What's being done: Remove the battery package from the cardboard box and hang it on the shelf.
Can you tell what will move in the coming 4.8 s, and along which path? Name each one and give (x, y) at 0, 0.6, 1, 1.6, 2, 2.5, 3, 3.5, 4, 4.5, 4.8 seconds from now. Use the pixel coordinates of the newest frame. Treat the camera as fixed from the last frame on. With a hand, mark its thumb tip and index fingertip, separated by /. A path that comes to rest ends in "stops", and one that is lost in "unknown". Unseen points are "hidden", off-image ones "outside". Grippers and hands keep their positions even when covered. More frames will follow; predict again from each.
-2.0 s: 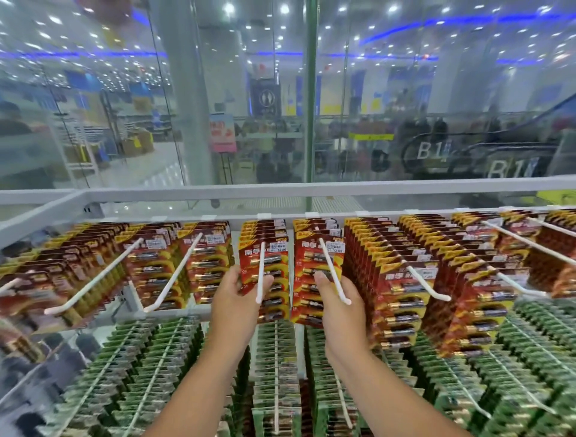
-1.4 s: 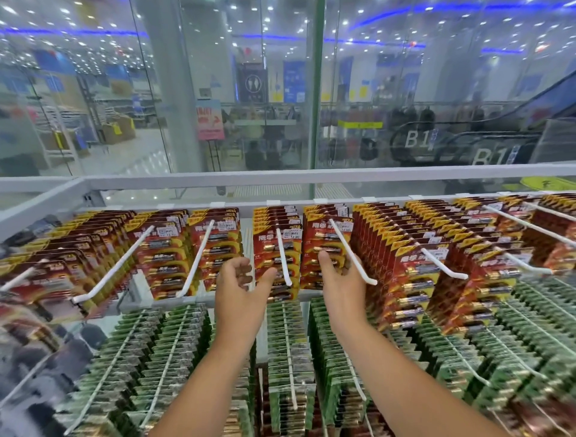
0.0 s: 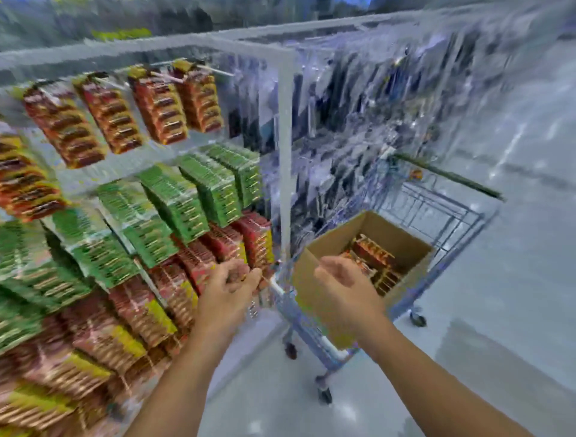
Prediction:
red and yellow battery pack: hidden (336, 287) (336, 287) (336, 287) (333, 283) (333, 283) (341, 243) (326, 233) outside outside outside
red and yellow battery pack: hidden hidden hidden hidden (359, 305) (359, 306) (380, 235) (348, 202) (283, 288) (82, 391) outside
left hand: (255, 269)/(250, 263) (346, 228)/(340, 227) (349, 228)/(341, 229) (335, 259)/(330, 263) (333, 273)/(324, 278) (333, 273)/(329, 275) (340, 231)/(337, 226) (327, 216)/(317, 214) (210, 434)/(186, 422) outside outside
right hand: (315, 271)/(317, 266) (395, 248)/(396, 242) (385, 246)/(382, 244) (368, 298)/(360, 296) (366, 303)/(352, 295) (365, 305)/(355, 306) (378, 231)/(370, 234) (346, 198)/(338, 198) (276, 281)/(266, 285) (54, 373)/(27, 374) outside

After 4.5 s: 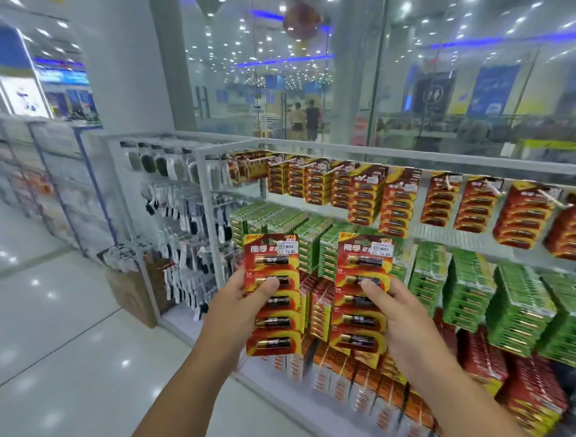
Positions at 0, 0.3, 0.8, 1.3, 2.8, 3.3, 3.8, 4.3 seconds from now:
red and yellow battery pack: (273, 295) (283, 241) (290, 201) (294, 194) (317, 187) stops
red and yellow battery pack: (361, 294) (342, 238) (325, 202) (317, 196) (340, 187) stops
left hand: (275, 278)/(276, 271) (286, 226)/(285, 220) (292, 186)/(293, 185) (293, 177)/(294, 175) (305, 184)/(300, 184) (305, 205)/(304, 204) (383, 257)/(381, 253) outside
right hand: (363, 278)/(357, 272) (344, 224)/(341, 221) (325, 187)/(329, 189) (315, 177)/(325, 187) (333, 188)/(348, 193) (325, 208)/(335, 209) (411, 277)/(425, 279) outside

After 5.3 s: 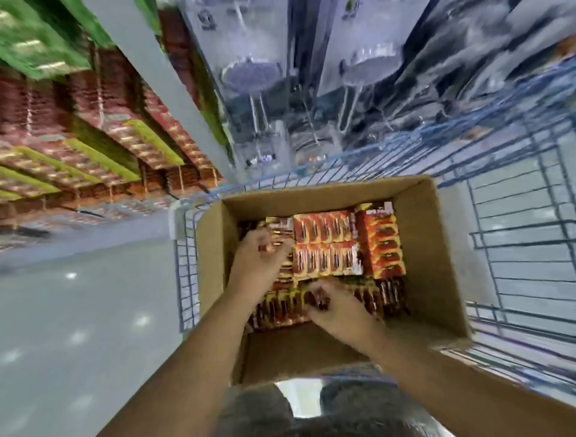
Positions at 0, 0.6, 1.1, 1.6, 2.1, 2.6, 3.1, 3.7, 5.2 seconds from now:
red and yellow battery pack: (280, 250) (281, 251) (280, 251) (264, 222) outside hidden hidden hidden hidden
red and yellow battery pack: hidden (281, 310) (285, 307) (363, 264) outside hidden hidden hidden hidden
left hand: (292, 237)/(273, 236) (283, 243)/(270, 243) (281, 242)/(275, 235) (263, 204)/(257, 191) unknown
right hand: (303, 308)/(307, 293) (285, 320)/(281, 289) (292, 311)/(295, 309) (362, 260)/(355, 243) outside unknown

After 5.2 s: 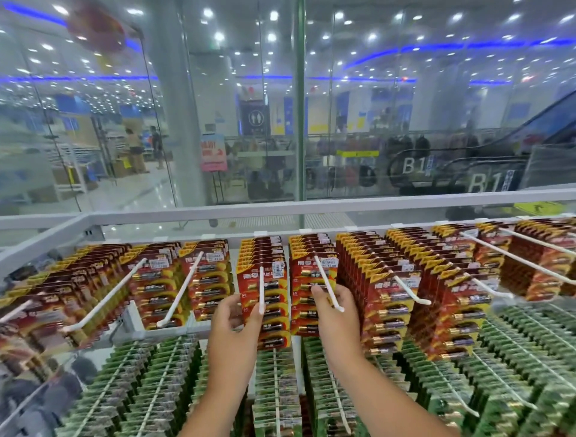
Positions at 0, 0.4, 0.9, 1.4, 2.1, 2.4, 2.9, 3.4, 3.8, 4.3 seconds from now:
left hand: (260, 300)/(243, 292) (255, 312)/(241, 304) (277, 367)/(270, 354) outside outside outside outside outside outside outside
right hand: (316, 284)/(323, 283) (309, 293)/(325, 290) (330, 359)/(340, 339) outside outside outside outside outside outside outside

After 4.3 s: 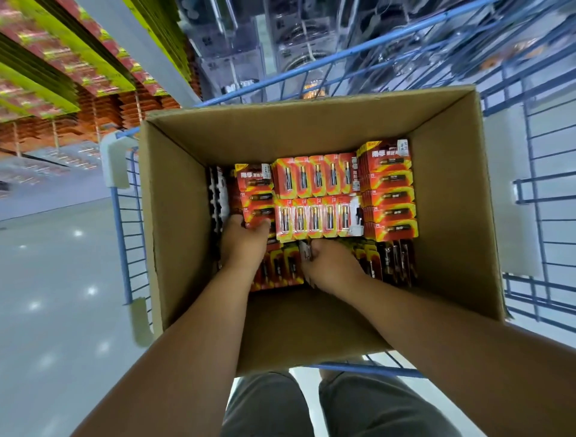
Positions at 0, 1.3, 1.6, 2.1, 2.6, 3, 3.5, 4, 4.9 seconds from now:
red and yellow battery pack: (256, 203) (75, 142) hidden hidden hidden hidden hidden hidden hidden
red and yellow battery pack: (308, 261) (267, 214) hidden hidden hidden hidden hidden hidden hidden
left hand: (265, 216)/(258, 218) (60, 166)/(85, 143) unknown
right hand: (303, 259)/(310, 266) (259, 155)/(211, 54) unknown

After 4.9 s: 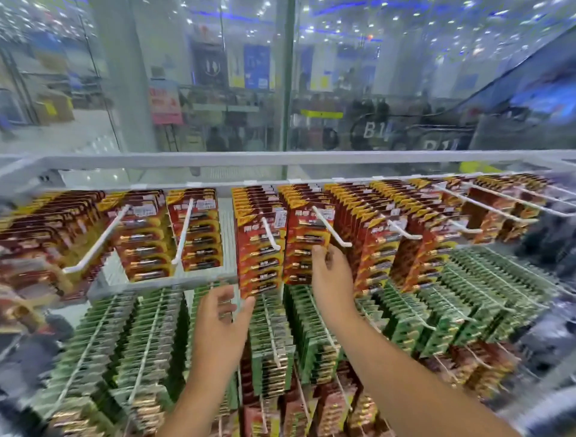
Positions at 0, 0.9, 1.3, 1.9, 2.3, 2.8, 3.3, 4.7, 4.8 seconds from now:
left hand: (250, 294)/(235, 286) outside outside outside outside outside outside outside outside
right hand: (317, 245)/(317, 244) outside outside outside outside outside outside outside outside

